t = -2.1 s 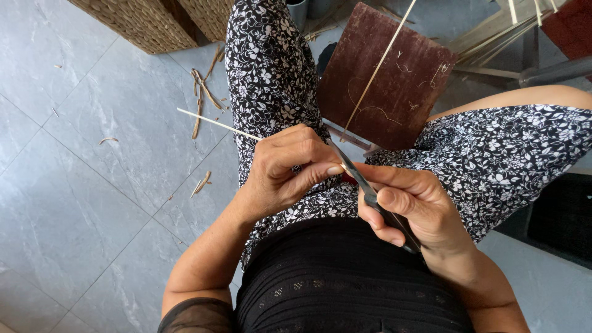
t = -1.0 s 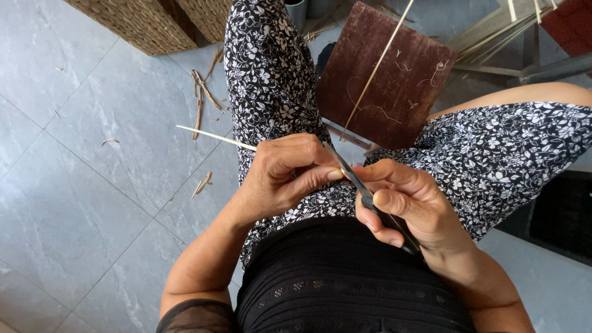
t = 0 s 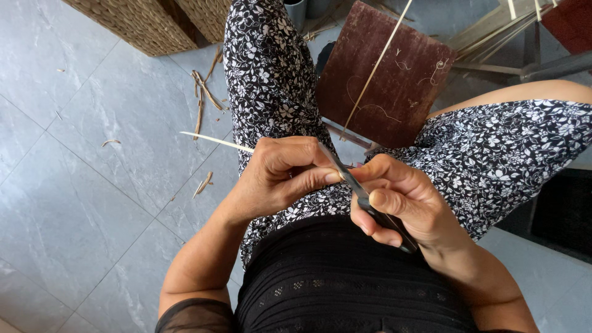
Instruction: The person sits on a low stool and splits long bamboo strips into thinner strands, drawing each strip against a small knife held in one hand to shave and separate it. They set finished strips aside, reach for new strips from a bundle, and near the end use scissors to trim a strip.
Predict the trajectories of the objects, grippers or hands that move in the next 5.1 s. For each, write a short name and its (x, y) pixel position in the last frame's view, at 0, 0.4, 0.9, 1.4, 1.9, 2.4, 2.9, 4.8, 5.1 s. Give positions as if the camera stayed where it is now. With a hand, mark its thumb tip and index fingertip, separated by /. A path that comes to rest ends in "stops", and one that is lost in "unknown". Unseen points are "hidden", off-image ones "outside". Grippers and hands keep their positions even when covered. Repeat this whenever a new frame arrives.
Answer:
small black-handled knife: (364, 197) (362, 194) (368, 188) (367, 189) (363, 192) (358, 184) (367, 184) hidden hidden
long bamboo strip: (257, 152) (253, 156) (265, 163) (255, 165) (245, 176) (243, 170) (251, 166) (233, 195) (230, 203)
left hand: (340, 177)/(333, 177) (339, 174)/(333, 173) (340, 173)/(335, 160) (344, 172)/(338, 163) (336, 174)/(330, 172) (336, 168)/(329, 169) (338, 170)/(332, 165) (273, 302)/(288, 301) (292, 296)/(310, 292)
right hand: (378, 190)/(350, 180) (376, 184)/(350, 176) (389, 179)/(360, 169) (387, 181)/(355, 163) (381, 182)/(347, 170) (375, 174)/(349, 169) (384, 172)/(358, 169) unknown

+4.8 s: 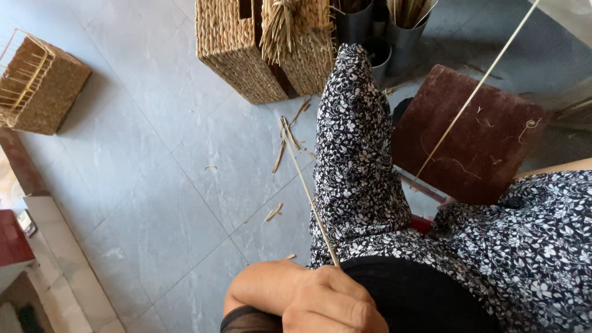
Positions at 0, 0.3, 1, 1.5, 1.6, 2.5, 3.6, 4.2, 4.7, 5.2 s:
small black-handled knife: hidden hidden hidden outside (504, 330) (518, 263) (544, 215) (587, 163) (570, 200) (589, 159)
long bamboo strip: (324, 231) (321, 237) (415, 305) (434, 317) (439, 296) (465, 233) (494, 183) (510, 151) (528, 151) (524, 134)
left hand: (350, 327)/outside (366, 327)/(381, 331) (416, 310)/(406, 291) (425, 308)/(416, 294) (414, 286)/(405, 276) (427, 225)/(420, 223) (453, 183)/(450, 183) (498, 154)/(490, 155) (501, 156)/(498, 154) (505, 133)/(495, 131)

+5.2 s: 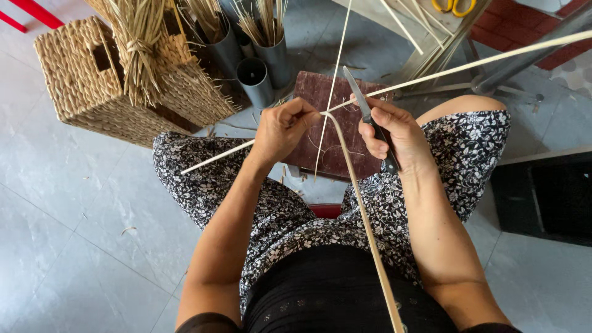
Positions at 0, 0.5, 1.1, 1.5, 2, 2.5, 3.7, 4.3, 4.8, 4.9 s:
small black-handled knife: (368, 118) (354, 133) (362, 118) (347, 126) (345, 122) (331, 129) (324, 130) (310, 139) (309, 148) (310, 147)
long bamboo strip: (327, 113) (334, 110) (328, 104) (327, 106) (318, 106) (316, 115) (301, 127) (295, 130) stops
left hand: (318, 116)/(312, 116) (325, 113)/(320, 113) (323, 105)/(320, 109) (311, 114)/(312, 116) (310, 110)/(310, 116) (299, 122)/(300, 125) (296, 126)/(299, 128) (292, 129)/(294, 132) stops
right hand: (378, 111)/(358, 99) (356, 122)/(341, 107) (364, 112)/(350, 96) (347, 120)/(332, 105) (345, 116)/(332, 99) (334, 121)/(320, 110) (323, 121)/(312, 113) (307, 132)/(296, 124) (302, 138)/(291, 130) (303, 137)/(292, 128)

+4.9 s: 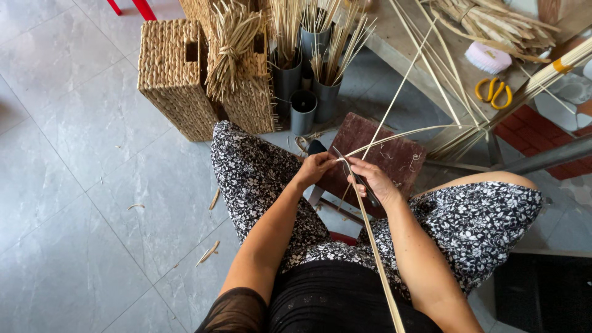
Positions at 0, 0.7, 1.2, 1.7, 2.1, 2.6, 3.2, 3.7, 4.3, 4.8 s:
small black-handled knife: (355, 176) (353, 176) (352, 174) (353, 176) (350, 178) (377, 148) (377, 118) (378, 108) (393, 148) (396, 178)
long bamboo strip: (343, 160) (342, 162) (345, 159) (343, 163) (341, 164) (393, 113) (375, 117) (340, 123) (366, 138) (368, 173)
left hand: (339, 158)/(339, 163) (339, 160)/(340, 163) (338, 159)/(339, 162) (338, 161)/(338, 165) (338, 163)/(337, 168) (324, 145)/(324, 141) (351, 116)/(359, 131) (337, 113)/(353, 125) (365, 141)/(371, 145) (365, 176)/(373, 185)
right hand: (352, 165)/(343, 156) (349, 165)/(339, 157) (348, 163)/(336, 157) (347, 164)/(336, 156) (343, 166)/(333, 159) (373, 134)/(368, 120) (384, 128)/(379, 111) (385, 122)/(380, 102) (389, 146)/(388, 121) (397, 176)/(390, 155)

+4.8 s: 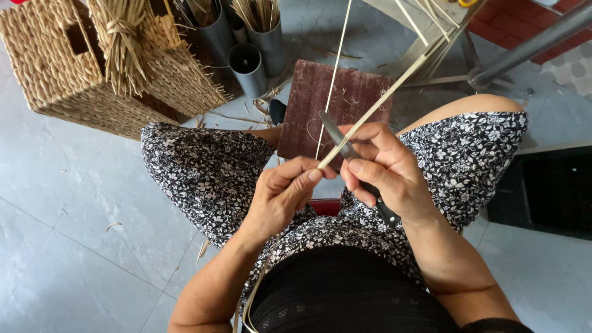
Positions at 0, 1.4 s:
small black-handled knife: (356, 165) (405, 45)
long bamboo strip: (322, 166) (306, 108)
left hand: (318, 171)/(332, 177) (313, 96)/(321, 100)
right hand: (357, 162)/(343, 136) (384, 24)/(375, 33)

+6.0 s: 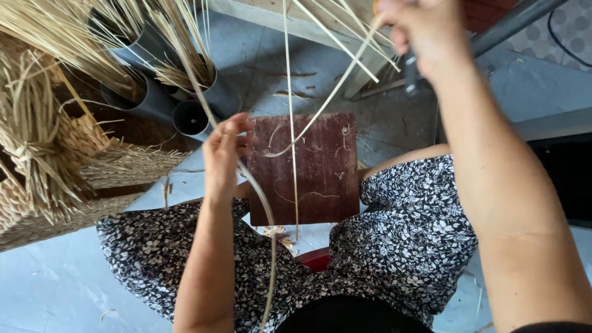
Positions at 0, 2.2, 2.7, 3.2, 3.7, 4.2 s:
small black-handled knife: (411, 65) hidden (375, 54) hidden hidden hidden
long bamboo strip: (245, 173) (203, 196) (268, 188) (246, 195) (245, 185) (238, 191)
thin split bamboo strand: (333, 93) hidden (306, 70) (287, 60) (293, 41) (282, 47)
yellow-handled scissors: hidden (398, 2) (398, 2) (398, 2) outside (399, 0)
left hand: (231, 123)/(243, 118) (196, 145)/(195, 140) (272, 127)/(280, 109) (259, 134)/(270, 128) (258, 126)/(268, 120) (251, 123)/(261, 118)

